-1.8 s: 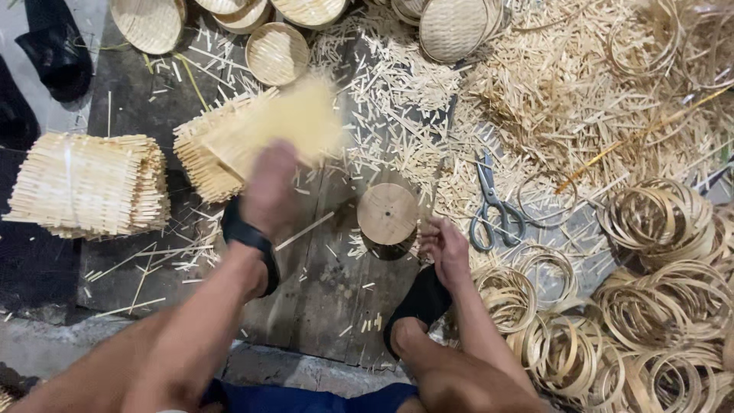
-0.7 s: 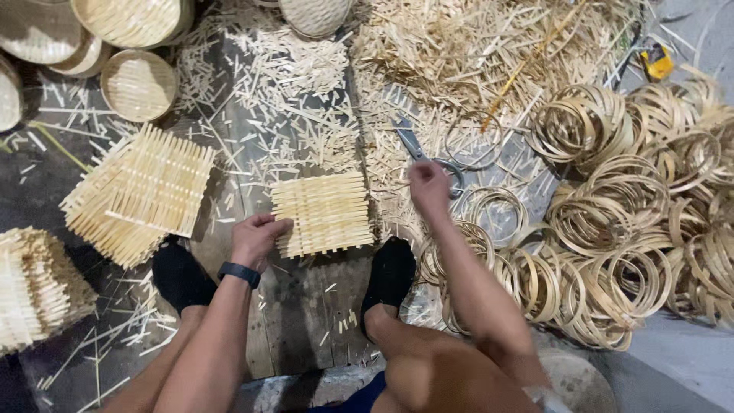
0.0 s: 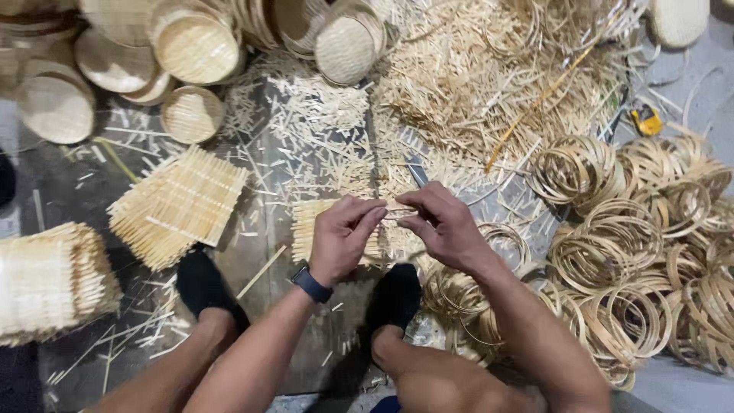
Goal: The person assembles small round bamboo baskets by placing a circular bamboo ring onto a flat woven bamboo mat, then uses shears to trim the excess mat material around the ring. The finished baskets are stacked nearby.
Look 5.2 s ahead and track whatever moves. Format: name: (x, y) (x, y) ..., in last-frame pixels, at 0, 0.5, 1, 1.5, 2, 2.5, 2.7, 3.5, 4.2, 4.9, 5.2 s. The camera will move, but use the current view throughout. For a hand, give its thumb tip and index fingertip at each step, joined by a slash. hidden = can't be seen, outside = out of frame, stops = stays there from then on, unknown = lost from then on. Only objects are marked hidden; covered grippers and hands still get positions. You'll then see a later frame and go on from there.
thin bamboo ring: (390, 212) (387, 273) (336, 210) (331, 244) (335, 241) (335, 229) (337, 230) (337, 227) (338, 231) (342, 228) (347, 232)
left hand: (382, 218)/(384, 208) (303, 199)/(317, 257) (267, 199)/(295, 225) (286, 210)/(293, 228) (292, 208)/(288, 227) (298, 223)/(293, 217) (305, 231)/(299, 224) (306, 229)/(299, 224) (309, 217)/(304, 215) (340, 195)/(336, 194) (341, 196)/(335, 198)
right hand: (406, 224)/(406, 204) (333, 259)/(329, 254) (306, 225)/(318, 200) (340, 206)/(346, 229) (348, 192)/(363, 215) (358, 218)/(361, 220) (360, 224)/(366, 217) (361, 224)/(367, 219) (361, 222)/(364, 220) (343, 253)/(341, 261) (360, 199)/(365, 204)

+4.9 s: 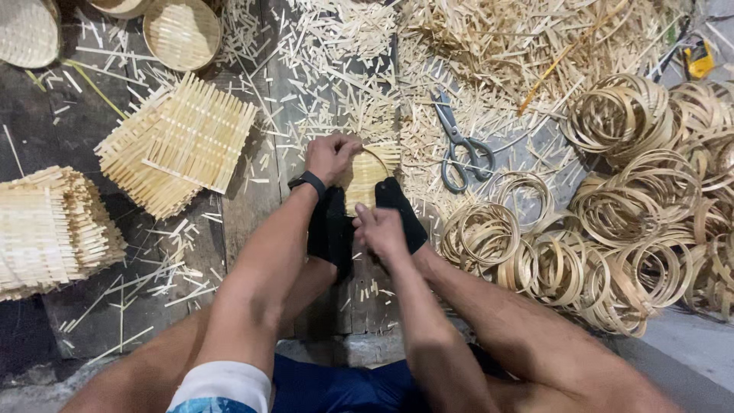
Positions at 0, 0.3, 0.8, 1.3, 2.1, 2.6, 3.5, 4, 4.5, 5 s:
woven bamboo mat: (365, 176) (365, 176) (365, 176) (365, 176) (372, 187) (388, 174) (380, 170) (381, 174) (382, 175) (379, 170)
thin bamboo ring: (358, 180) (364, 184) (365, 185) (356, 184) (367, 181) (384, 168) stops
round wooden mold with block base: hidden hidden hidden hidden (366, 178) (386, 169) (384, 173) (385, 175) (387, 178) (383, 174)
gray metal shears: (459, 143) (459, 143) (459, 143) (459, 143) (468, 147) (470, 159) (428, 167) (431, 166) stops
left hand: (358, 145)/(353, 143) (358, 145)/(351, 147) (354, 144)/(340, 134) (331, 156)/(326, 170) (361, 210)/(353, 196) (392, 187)/(391, 146) (393, 192)/(388, 153) (389, 193)/(384, 158) (382, 197)/(389, 162) (388, 202)/(376, 157)
right hand: (361, 210)/(358, 219) (382, 150)/(387, 156) (357, 135)/(362, 145) (341, 147)/(353, 149) (473, 179)/(492, 160) (463, 189)/(467, 177) (437, 181)/(459, 166) (449, 177)/(458, 167) (454, 183)/(469, 174) (448, 180)/(465, 167)

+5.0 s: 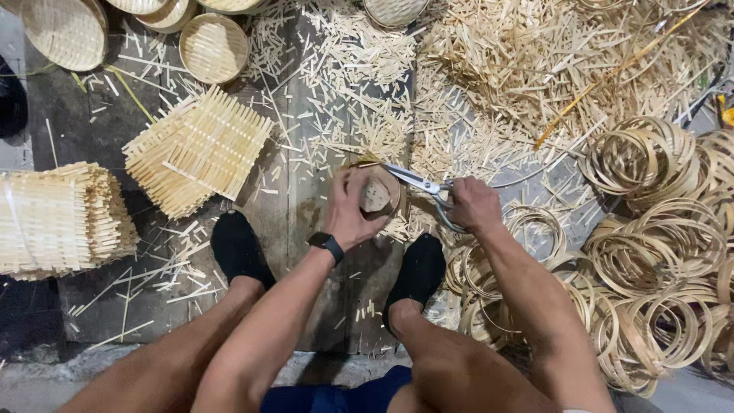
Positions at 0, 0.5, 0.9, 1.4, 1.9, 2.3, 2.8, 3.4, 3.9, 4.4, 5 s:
woven bamboo mat: (370, 189) (369, 192) (368, 193) (369, 196) (372, 199) (375, 202) (382, 218) (377, 220) (369, 220) (362, 217) hidden
thin bamboo ring: (370, 192) (370, 194) (368, 194) (369, 196) (372, 199) (375, 202) (382, 217) (377, 219) (369, 219) (362, 215) hidden
round wooden mold with block base: (373, 194) (372, 196) (370, 194) (373, 196) (375, 201) (376, 204) (382, 222) (377, 215) (370, 215) (366, 213) (377, 216)
gray metal shears: (429, 188) (430, 190) (429, 189) (430, 194) (440, 189) (439, 192) (472, 172) stops
left hand: (376, 221)/(368, 177) (384, 219)/(374, 176) (376, 213)/(362, 174) (371, 215)/(376, 180) (387, 221)/(386, 189) (379, 230)/(393, 201) (378, 191)/(376, 188) (355, 192)/(361, 193) (342, 220)/(349, 215) (352, 228)/(355, 221) (361, 194)/(366, 195)
right hand: (440, 206)/(459, 194) (448, 201)/(458, 192) (439, 204)/(459, 201) (444, 204)/(459, 195) (442, 202)/(465, 195) (451, 205)/(460, 201) (398, 210)/(400, 203) (403, 216)/(403, 220) (398, 217)/(397, 219) (387, 227)/(385, 233) (368, 225)/(373, 217)

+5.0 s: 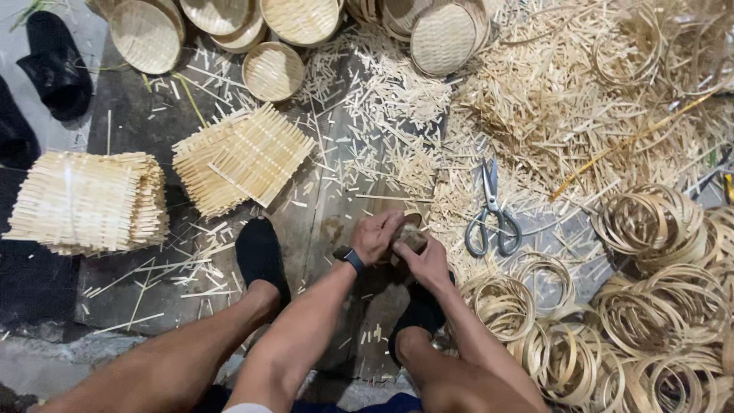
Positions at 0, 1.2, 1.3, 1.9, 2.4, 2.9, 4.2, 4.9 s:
woven bamboo mat: (262, 155) (262, 155) (255, 151) (376, 232) (369, 231) stops
thin bamboo ring: hidden hidden hidden (538, 283) (538, 283) (538, 283) (554, 277) (428, 331)
round wooden mold with block base: (407, 237) (371, 228) (372, 226) hidden hidden hidden hidden hidden
left hand: (396, 214)/(399, 216) (289, 182)/(263, 151) (273, 175)/(261, 158) (370, 268)/(371, 250) (345, 231)/(339, 221) (349, 252)/(337, 245) (413, 288)/(413, 289) (401, 198)/(401, 253)
right hand: (397, 245)/(401, 238) (399, 242)/(394, 243) (401, 242)/(395, 244) (403, 236)/(405, 235) (400, 236)/(407, 228) (401, 235)/(408, 230) (557, 251)/(558, 248) (418, 265)/(418, 250)

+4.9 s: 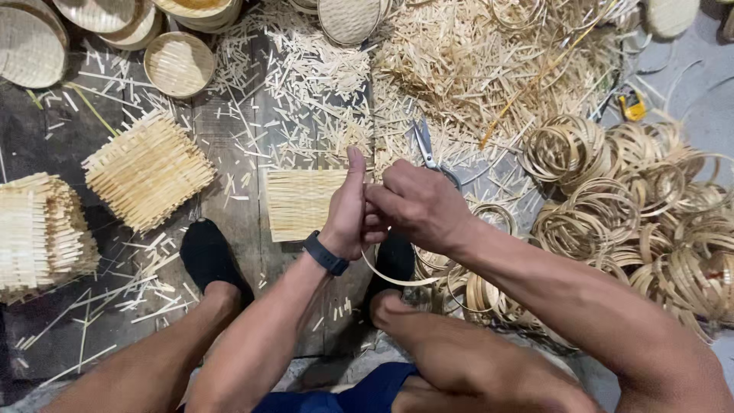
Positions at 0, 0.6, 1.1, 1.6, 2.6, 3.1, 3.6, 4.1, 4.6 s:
thin bamboo ring: (404, 243) (319, 236) (306, 226) (308, 202) (309, 211) (315, 208) (328, 198) stops
left hand: (347, 150)/(359, 204) (292, 168)/(312, 181) (301, 168)/(299, 186) (285, 202)/(281, 192) (289, 197)/(283, 196) (317, 177)/(318, 175) (324, 171)/(322, 167) (323, 170)/(321, 175) (321, 173)/(318, 178)
right hand: (378, 210)/(375, 194) (377, 164)/(368, 187) (351, 187)/(355, 199) (344, 194)/(349, 187) (348, 195)/(351, 191) (347, 201)/(353, 197) (333, 228)/(330, 239) (353, 197)/(356, 199) (349, 190)/(354, 197)

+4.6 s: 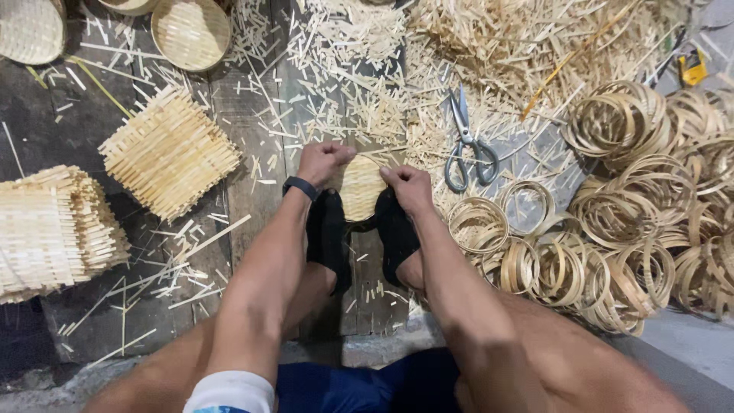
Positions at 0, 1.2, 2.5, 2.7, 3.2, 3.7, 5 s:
woven bamboo mat: (362, 186) (369, 200) (391, 168) (391, 167) (395, 175) (396, 179) (386, 184)
thin bamboo ring: (361, 187) (370, 197) (392, 171) (392, 171) (396, 176) (397, 180) (387, 183)
round wooden mold with block base: hidden (370, 194) (394, 175) (395, 173) (397, 176) (400, 180) (391, 183)
gray metal shears: (467, 141) (467, 141) (436, 171) (442, 168) (435, 168) (432, 169) (446, 169)
left hand: (353, 154)/(349, 159) (367, 224)/(367, 218) (404, 195)/(379, 153) (399, 197)/(385, 150) (404, 190)/(383, 154) (396, 197)/(394, 162) (397, 209)/(412, 183)
right hand: (384, 172)/(388, 179) (497, 182)/(498, 176) (453, 185)/(466, 175) (455, 184)/(471, 169) (448, 183)/(467, 163) (448, 182)/(465, 170) (455, 183)/(473, 173)

